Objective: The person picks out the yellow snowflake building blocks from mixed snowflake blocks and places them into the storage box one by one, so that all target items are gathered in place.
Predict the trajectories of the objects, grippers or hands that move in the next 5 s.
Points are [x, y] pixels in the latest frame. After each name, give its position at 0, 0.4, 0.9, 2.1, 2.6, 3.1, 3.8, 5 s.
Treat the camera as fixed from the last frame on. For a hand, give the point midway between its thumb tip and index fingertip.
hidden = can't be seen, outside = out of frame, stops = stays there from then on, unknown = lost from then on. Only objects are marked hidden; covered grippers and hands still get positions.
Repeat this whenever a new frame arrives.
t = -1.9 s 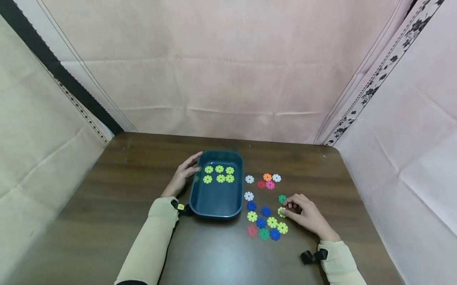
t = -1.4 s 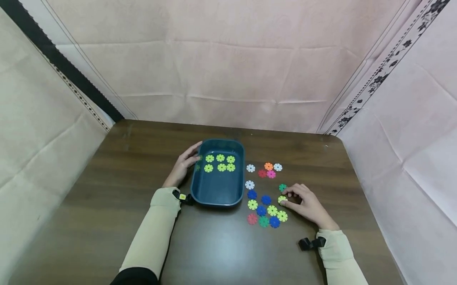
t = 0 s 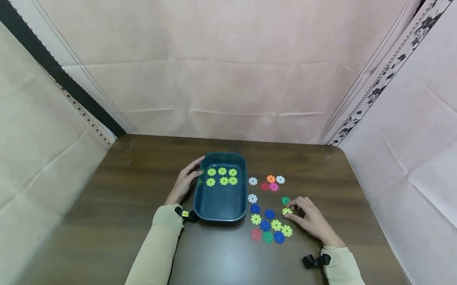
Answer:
yellow snowflake block: [287, 211] [287, 212] [285, 208] [210, 190] stops
right hand: [284, 213] [285, 211] [284, 205] [212, 184] [262, 177] [292, 198] [290, 219] [285, 227]

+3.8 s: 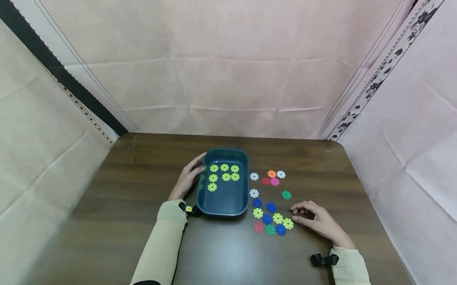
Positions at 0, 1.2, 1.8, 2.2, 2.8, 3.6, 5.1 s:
yellow snowflake block: [288, 223] [288, 223] [288, 219] [288, 219] [291, 211] [278, 202] [224, 188]
right hand: [292, 213] [287, 221] [287, 220] [287, 220] [290, 211] [278, 199] [266, 180]

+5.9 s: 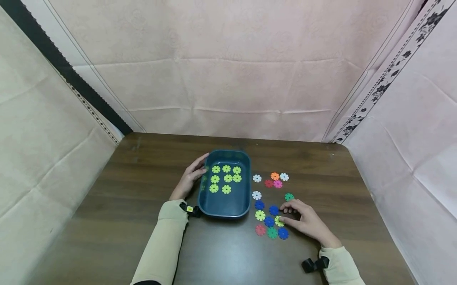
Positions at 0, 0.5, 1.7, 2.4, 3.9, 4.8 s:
yellow snowflake block: [279, 222] [279, 220] [280, 217] [282, 212] [237, 188] [238, 187]
right hand: [279, 215] [278, 218] [277, 219] [280, 213] [231, 187] [263, 185]

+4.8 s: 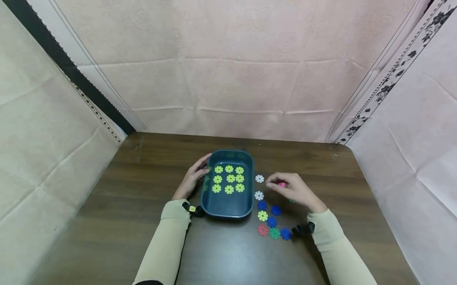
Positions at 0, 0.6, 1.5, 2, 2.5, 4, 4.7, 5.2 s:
yellow snowflake block: [262, 215] [262, 215] [262, 215] [262, 215] [262, 216] [266, 211] [260, 203] [222, 200]
right hand: [265, 185] [263, 210] [262, 213] [261, 215] [261, 217] [264, 209] [259, 201] [220, 198]

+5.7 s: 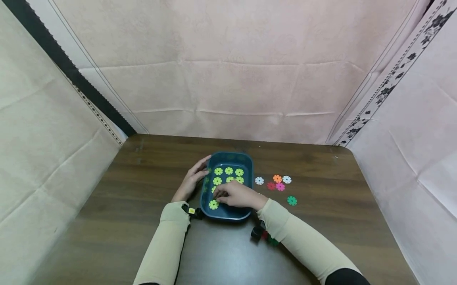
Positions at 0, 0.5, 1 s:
right hand: [213, 199] [212, 197] [221, 191]

